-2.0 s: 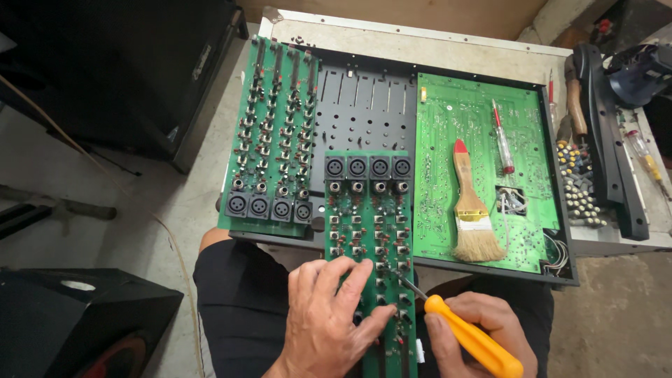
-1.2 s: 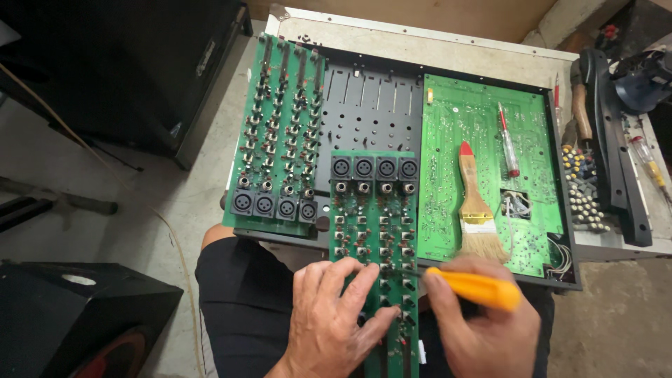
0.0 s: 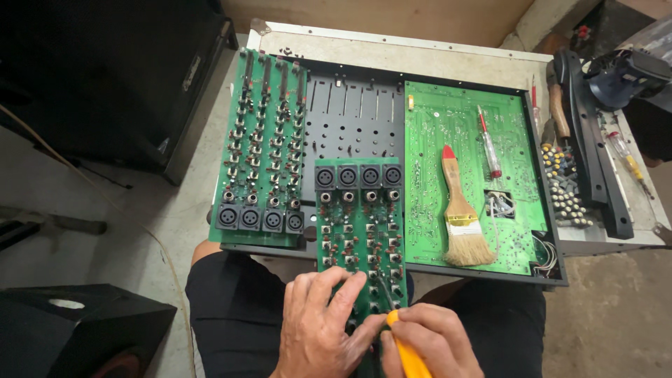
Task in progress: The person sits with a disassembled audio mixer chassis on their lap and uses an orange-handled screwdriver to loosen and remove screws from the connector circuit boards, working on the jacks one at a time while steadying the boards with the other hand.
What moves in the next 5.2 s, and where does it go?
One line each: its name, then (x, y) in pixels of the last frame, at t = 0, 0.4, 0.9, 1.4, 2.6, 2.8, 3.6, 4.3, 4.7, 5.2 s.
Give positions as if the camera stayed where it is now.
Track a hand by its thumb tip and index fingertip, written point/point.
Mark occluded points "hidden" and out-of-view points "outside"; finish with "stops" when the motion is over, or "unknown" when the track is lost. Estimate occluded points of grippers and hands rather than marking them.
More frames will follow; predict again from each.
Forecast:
orange-handled screwdriver: (403, 338) (466, 302) (462, 282) (477, 315) (387, 341) (382, 340) (450, 332) (436, 336) (436, 334) (419, 337)
left hand: (380, 318)/(361, 273) (382, 322)/(362, 274) (386, 324)/(365, 275) (386, 323)/(366, 274) (371, 317)/(360, 275) (371, 316)/(360, 276) (381, 320)/(359, 273) (383, 317)/(324, 252) (385, 316)/(326, 249) (383, 313)/(326, 247)
right hand: (389, 328)/(404, 324) (439, 294)/(458, 287) (435, 276)/(449, 270) (450, 300)/(471, 293) (369, 322)/(379, 322) (366, 323)/(374, 323) (432, 324)/(454, 321) (416, 325)/(432, 310) (422, 328)/(433, 307) (405, 328)/(418, 308)

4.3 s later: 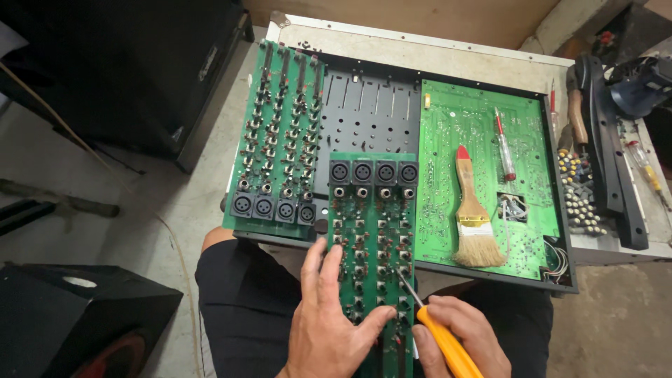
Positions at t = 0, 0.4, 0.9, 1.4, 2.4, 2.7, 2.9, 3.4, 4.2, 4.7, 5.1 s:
orange-handled screwdriver: (440, 335) (440, 333) (424, 334) (461, 330) (486, 281) (500, 283) (499, 282) (479, 268) (497, 290) (486, 321) (483, 313)
right hand: (421, 323)/(437, 309) (426, 327)/(439, 306) (410, 326)/(424, 306) (440, 317)/(456, 297) (472, 269)/(467, 271) (494, 271)/(486, 269) (496, 270)/(489, 270) (476, 255)/(466, 261) (484, 277)/(481, 271) (468, 307)/(474, 296) (460, 298)/(468, 289)

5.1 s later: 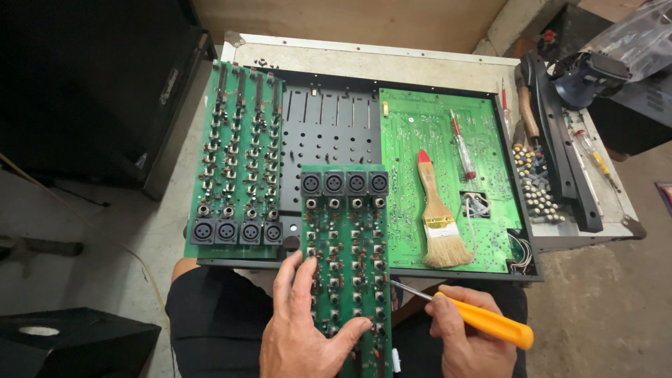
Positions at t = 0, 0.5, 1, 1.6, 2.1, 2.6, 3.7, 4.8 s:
orange-handled screwdriver: (462, 312) (450, 314) (451, 338) (423, 345) (436, 336) (439, 332) (401, 329) (411, 321)
right hand: (439, 299)/(446, 289) (419, 303)/(432, 292) (425, 321)/(437, 306) (404, 332)/(418, 316) (411, 323)/(426, 307) (417, 323)/(432, 306) (382, 313)/(394, 296) (394, 309)/(405, 293)

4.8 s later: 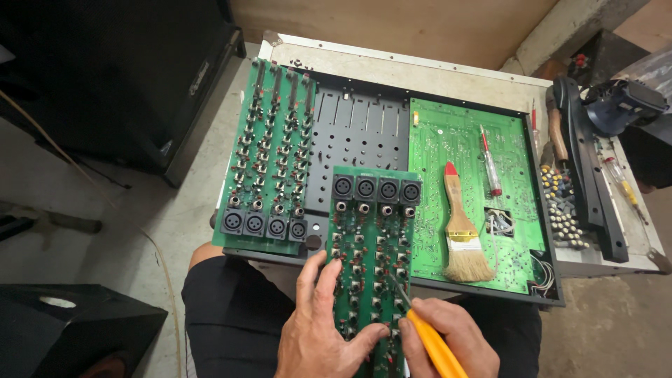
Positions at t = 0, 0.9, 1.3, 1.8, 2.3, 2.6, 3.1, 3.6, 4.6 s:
orange-handled screwdriver: (424, 332) (451, 327) (433, 336) (430, 328) (437, 321) (438, 321) (444, 314) (459, 303) (458, 305)
right hand: (407, 318)/(421, 303) (423, 312)/(442, 296) (417, 323)/(425, 310) (415, 317)/(421, 303) (418, 312)/(423, 297) (421, 310)/(425, 296) (418, 302)/(419, 283) (427, 292)/(432, 276) (428, 294)/(433, 277)

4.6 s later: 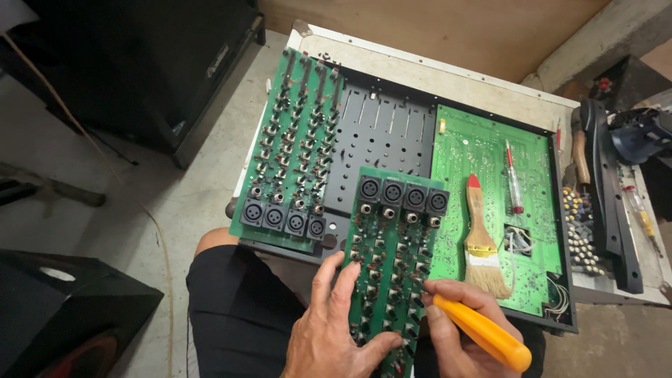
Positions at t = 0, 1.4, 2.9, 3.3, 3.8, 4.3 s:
orange-handled screwdriver: (466, 319) (479, 328) (475, 317) (469, 312) (475, 325) (471, 323)

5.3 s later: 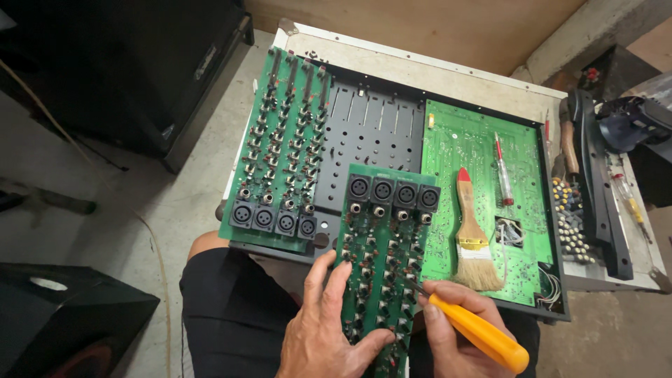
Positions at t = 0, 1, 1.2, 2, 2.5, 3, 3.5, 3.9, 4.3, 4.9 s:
orange-handled screwdriver: (462, 319) (457, 326) (454, 327) (449, 327) (450, 328) (449, 328) (439, 335) stops
right hand: (434, 303)/(443, 290) (427, 308)/(439, 295) (425, 308)/(437, 296) (424, 307)/(434, 295) (424, 309)/(433, 296) (422, 307)/(431, 294) (417, 309)/(421, 298) (414, 314)/(423, 303) (414, 318)/(422, 308) (413, 313)/(421, 301)

